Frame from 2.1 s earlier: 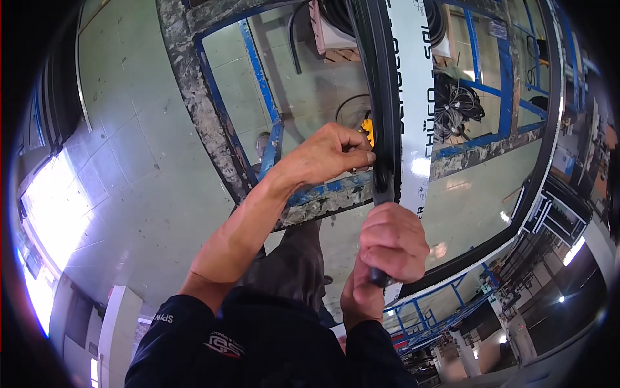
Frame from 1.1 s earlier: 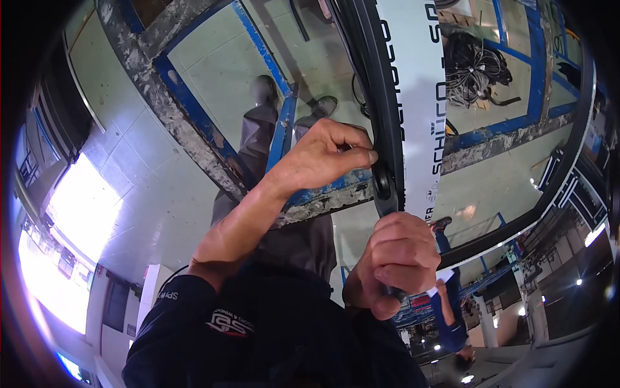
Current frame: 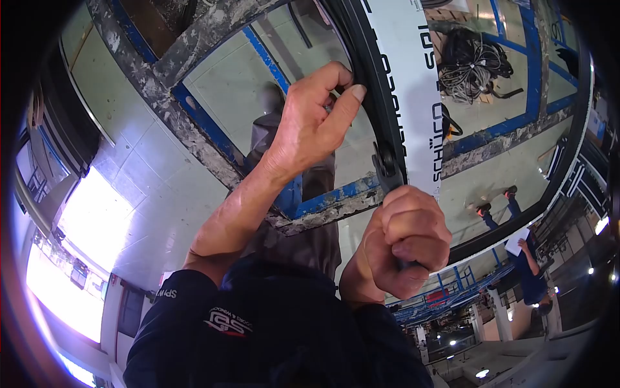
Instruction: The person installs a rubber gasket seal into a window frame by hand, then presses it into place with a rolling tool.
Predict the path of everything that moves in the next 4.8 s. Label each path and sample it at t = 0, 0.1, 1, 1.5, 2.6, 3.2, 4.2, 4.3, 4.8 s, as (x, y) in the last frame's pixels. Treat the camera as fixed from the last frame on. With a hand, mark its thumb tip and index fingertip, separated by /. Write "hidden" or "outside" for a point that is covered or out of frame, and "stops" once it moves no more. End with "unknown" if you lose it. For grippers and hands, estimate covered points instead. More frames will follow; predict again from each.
black-handled gasket roller tool: (393, 184) (392, 177) (380, 150) (377, 143) (355, 90) (364, 91) (364, 89) (362, 86) (360, 78)
black rubber gasket strip: (356, 83) (356, 81) (361, 81) (352, 55) (337, 21) (338, 22) outside outside outside
left hand: (359, 90)/(349, 92) (359, 88)/(349, 94) (361, 88)/(349, 94) (351, 60)/(342, 67) (334, 25)/(327, 36) (335, 28)/(327, 35) outside outside outside
right hand: (403, 273)/(400, 244) (406, 272)/(400, 240) (391, 261)/(385, 224) (387, 249)/(383, 216) (386, 216)/(377, 175) (391, 227)/(373, 184) (390, 236)/(374, 182) (387, 217)/(374, 179) (366, 197)/(365, 163)

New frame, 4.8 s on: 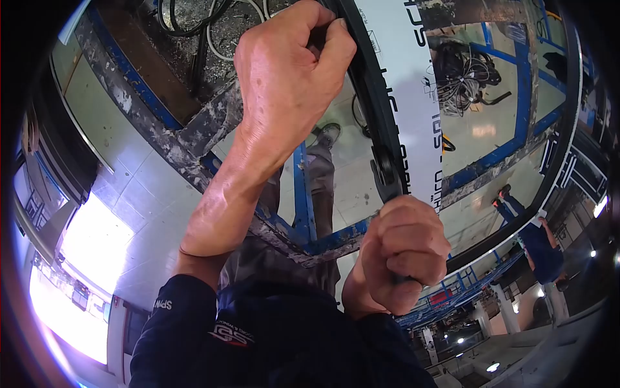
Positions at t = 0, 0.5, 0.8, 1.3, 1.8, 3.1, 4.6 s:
black-handled gasket roller tool: (391, 192) (390, 178) (387, 166) (382, 161) (377, 144) (371, 107) (383, 216)
black rubber gasket strip: (340, 17) (330, 17) (329, 16) (324, 17) (325, 17) (322, 15) outside
left hand: (347, 25)/(334, 30) (334, 27)/(319, 23) (330, 29)/(318, 25) (323, 28)/(315, 33) (322, 27)/(315, 33) (322, 23)/(311, 29) outside
right hand: (398, 282)/(394, 253) (398, 278)/(392, 247) (399, 271)/(394, 246) (389, 269)/(386, 240) (406, 272)/(389, 226) (404, 266)/(380, 205) (369, 188)/(374, 194)

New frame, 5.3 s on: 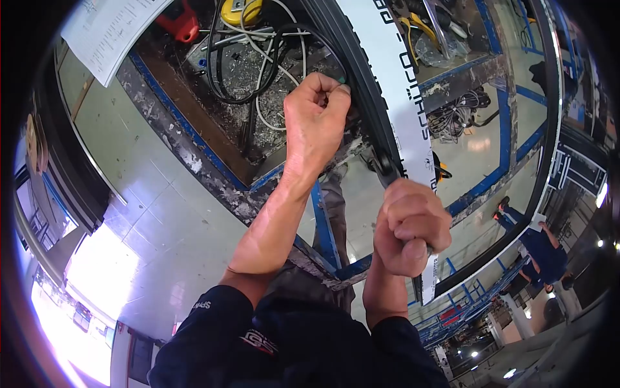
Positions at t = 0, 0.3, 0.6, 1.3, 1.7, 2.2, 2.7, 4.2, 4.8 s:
black-handled gasket roller tool: (389, 178) (391, 176) (389, 173) (390, 168) (393, 177) (398, 188) (386, 187) (375, 132) (376, 141)
black rubber gasket strip: (347, 82) (348, 82) (348, 83) (353, 80) (345, 88) (348, 84) (358, 105) (356, 101) (354, 98)
left hand: (345, 87)/(343, 94) (345, 88)/(341, 96) (346, 90)/(344, 97) (357, 90)/(342, 106) (347, 95)/(338, 98) (356, 90)/(341, 81) (371, 130)/(349, 128) (359, 111)/(349, 118) (354, 107)/(346, 114)
right hand: (415, 246)/(402, 227) (416, 245)/(402, 225) (415, 240)/(400, 223) (416, 243)/(400, 220) (414, 258)/(400, 230) (402, 273)/(390, 230) (403, 269)/(395, 230) (401, 216)/(388, 197) (397, 214)/(390, 204)

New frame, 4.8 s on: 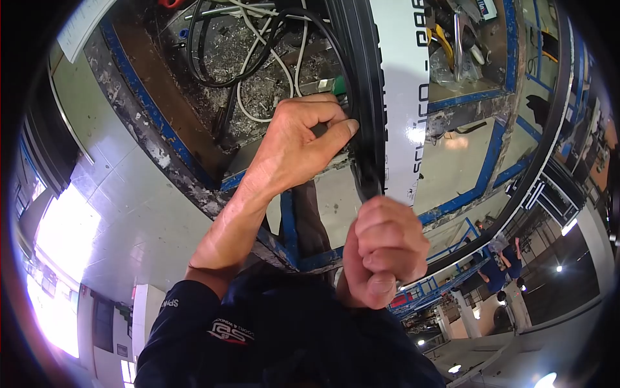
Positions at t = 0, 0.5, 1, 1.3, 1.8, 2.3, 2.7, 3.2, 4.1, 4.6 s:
black-handled gasket roller tool: (371, 192) (381, 198) (371, 151) (369, 147) (374, 166) (364, 112) (344, 92) (356, 168) (427, 209) (424, 187)
black rubber gasket strip: (353, 114) (352, 114) (347, 96) (347, 82) (334, 32) (333, 23) (328, 22) (329, 20) (362, 179) (364, 188)
left hand: (351, 125)/(340, 129) (351, 123)/(338, 125) (342, 106)/(332, 117) (346, 93)/(335, 108) (339, 44)/(321, 59) (331, 32)/(325, 41) (326, 30)/(321, 37) (327, 29)/(322, 36) (359, 189)/(358, 183) (363, 196)/(363, 186)
right hand: (378, 285)/(370, 256) (359, 283)/(368, 262) (359, 263)/(366, 235) (386, 272)/(371, 230) (379, 289)/(367, 237) (409, 253)/(383, 206) (399, 207)/(379, 186) (375, 255)/(369, 233) (494, 218)/(481, 216) (491, 204)/(474, 205)

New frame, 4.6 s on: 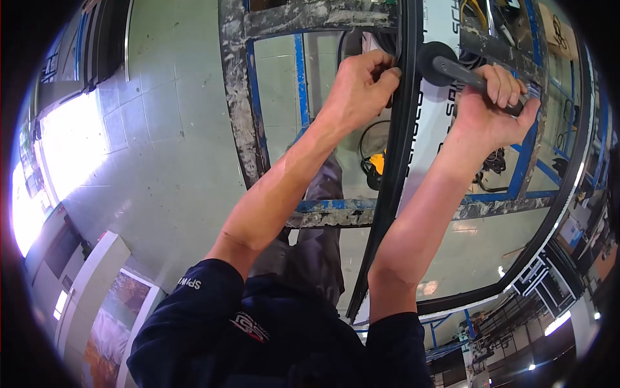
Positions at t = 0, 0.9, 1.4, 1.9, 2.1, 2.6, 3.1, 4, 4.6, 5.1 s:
black rubber gasket strip: (399, 66) (398, 83) (393, 114) (397, 77) (397, 77) (394, 86) (396, 91) (395, 97) (395, 94) (391, 135)
left hand: (398, 70)/(398, 71) (397, 88)/(385, 95) (391, 120)/(388, 130) (395, 85)/(394, 100) (394, 83)/(402, 103) (394, 96)/(399, 106) (394, 103)/(377, 112) (397, 107)/(389, 114) (394, 110)/(386, 108) (390, 143)/(385, 141)

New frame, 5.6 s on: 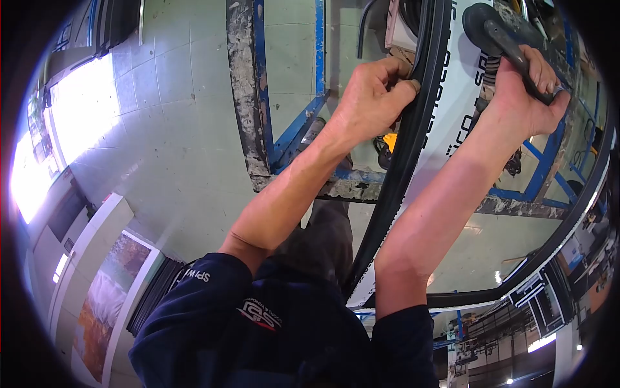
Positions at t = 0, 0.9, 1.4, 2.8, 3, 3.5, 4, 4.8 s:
black-handled gasket roller tool: (510, 48) (503, 40) (501, 42) (519, 50) (530, 57) (538, 64) (503, 55) (386, 91)
black rubber gasket strip: (415, 77) (417, 58) (418, 64) (431, 81) (432, 84) (448, 74) (421, 59) outside
left hand: (416, 83)/(414, 89) (418, 66)/(417, 82) (418, 73)/(418, 68) (409, 82)/(422, 86) (399, 88)/(416, 72) (414, 69)/(420, 81) (407, 111)/(412, 53) outside
right hand: (567, 94)/(553, 89) (564, 85)/(552, 78) (565, 87)/(552, 80) (575, 75)/(554, 74) (572, 67)/(555, 81) (570, 66)/(561, 85) (580, 99)/(557, 76) (480, 190)/(426, 121)

